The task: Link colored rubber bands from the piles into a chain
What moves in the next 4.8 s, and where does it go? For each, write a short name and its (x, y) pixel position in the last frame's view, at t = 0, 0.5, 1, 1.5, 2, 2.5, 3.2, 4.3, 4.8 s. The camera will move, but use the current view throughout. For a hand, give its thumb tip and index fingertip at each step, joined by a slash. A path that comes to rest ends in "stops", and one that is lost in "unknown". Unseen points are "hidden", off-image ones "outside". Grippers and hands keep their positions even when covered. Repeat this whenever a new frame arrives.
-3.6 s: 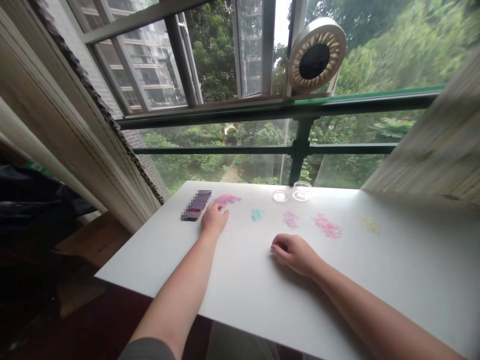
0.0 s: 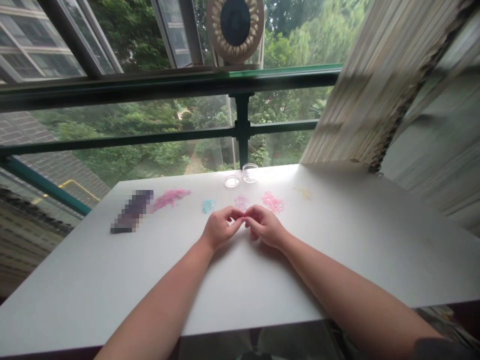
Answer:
light purple rubber band: (245, 217) (243, 218) (244, 218) (244, 219) (243, 220) (244, 221) (237, 217) (239, 204) (240, 206)
left hand: (243, 219)/(245, 216) (242, 221)/(242, 218) (238, 220)/(241, 217) (241, 223)/(242, 220) (240, 222)/(241, 222) (240, 222)/(241, 224) (236, 218)/(237, 220) (236, 206)/(238, 206) (237, 207)/(239, 206)
right hand: (245, 218)/(245, 218) (246, 222)/(246, 220) (248, 221)/(248, 222) (248, 222)/(248, 224) (248, 226)/(247, 224) (249, 223)/(248, 225) (249, 224)/(250, 227) unknown

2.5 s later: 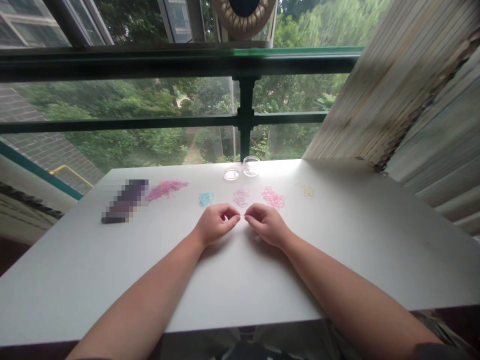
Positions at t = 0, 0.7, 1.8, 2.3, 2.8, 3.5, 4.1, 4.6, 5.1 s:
light purple rubber band: (242, 216) (236, 212) (238, 198) (238, 200) (238, 198) (238, 197) hidden hidden hidden
left hand: (239, 218)/(239, 219) (234, 213)/(235, 214) (235, 200)/(236, 200) (235, 201)/(238, 200) (235, 201)/(239, 199) (235, 201)/(238, 198) (232, 199)/(234, 195) (194, 190)/(196, 188) (163, 208)/(163, 202)

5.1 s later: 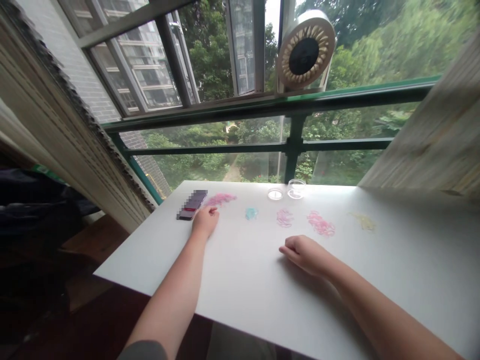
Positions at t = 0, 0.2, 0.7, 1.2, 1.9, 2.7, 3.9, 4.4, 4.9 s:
pink rubber band: hidden hidden hidden (218, 205) (285, 226) (288, 234) stops
left hand: (216, 214)/(217, 210) (221, 210)/(221, 206) (217, 209)/(219, 207) (219, 206)/(220, 207) (284, 225)/(282, 229) (285, 232)/(287, 241) (287, 237)/(288, 243) (283, 237)/(281, 241) (282, 234)/(280, 239)
right hand: (282, 249)/(294, 262) (281, 248)/(293, 259) (283, 247)/(294, 256) (282, 247)/(293, 256) (287, 245)/(286, 239) (289, 236)/(291, 237) (292, 239)/(293, 240) stops

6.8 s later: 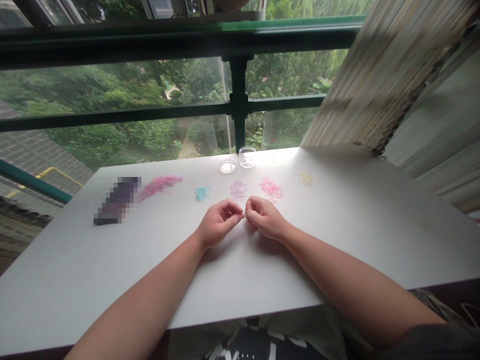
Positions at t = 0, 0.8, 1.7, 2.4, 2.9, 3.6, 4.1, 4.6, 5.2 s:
pink rubber band: (245, 214) (243, 214) (244, 211) (242, 209) (242, 210) (242, 210) (274, 186) (270, 185) hidden
right hand: (248, 214)/(251, 215) (246, 216)/(250, 216) (247, 216)/(249, 214) (245, 213)/(242, 212) (244, 215)/(245, 214) (245, 212)/(246, 212) (278, 187)/(273, 188) (278, 189)/(270, 188) (286, 185)/(274, 183)

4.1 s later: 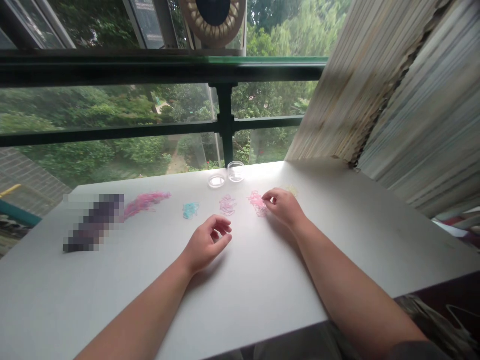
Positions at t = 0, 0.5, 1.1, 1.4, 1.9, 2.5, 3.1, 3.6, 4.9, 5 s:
left hand: (231, 236)/(230, 227) (231, 236)/(231, 230) (230, 235)/(231, 231) (230, 236)/(231, 232) (231, 237)/(231, 234) (230, 237)/(231, 235) (223, 229)/(224, 228) (202, 222)/(203, 222) (141, 219)/(142, 214) (142, 217)/(144, 213)
right hand: (266, 201)/(262, 202) (267, 203)/(259, 202) (274, 199)/(262, 197) (276, 197)/(268, 193) (266, 208)/(261, 211) (262, 205)/(259, 207) (241, 234)/(237, 238) stops

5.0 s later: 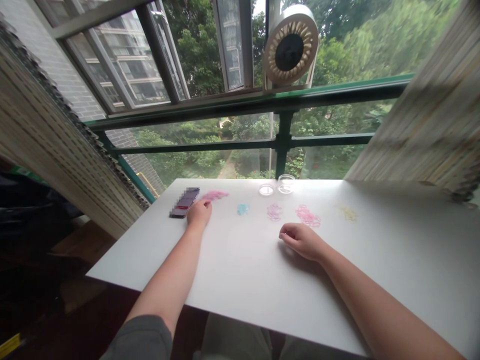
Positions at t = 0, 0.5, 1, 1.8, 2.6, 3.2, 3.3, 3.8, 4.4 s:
pink rubber band: hidden (211, 200) (283, 219) (281, 223) (281, 224) (281, 226) (282, 226) (283, 230) (281, 227)
left hand: (209, 205)/(210, 203) (212, 201)/(213, 202) (282, 217)/(282, 223) (280, 223)/(280, 227) (280, 224)/(279, 230) (279, 224)/(275, 230) (279, 225)/(275, 230) (281, 228)/(279, 233) (281, 226)/(278, 233)
right hand: (282, 237)/(283, 241) (282, 237)/(283, 243) (285, 225)/(284, 221) (286, 227)/(284, 228) (285, 228)/(285, 230) (287, 229)/(287, 231) (288, 229)/(288, 230) (289, 230)/(290, 230) (284, 231)/(285, 231)

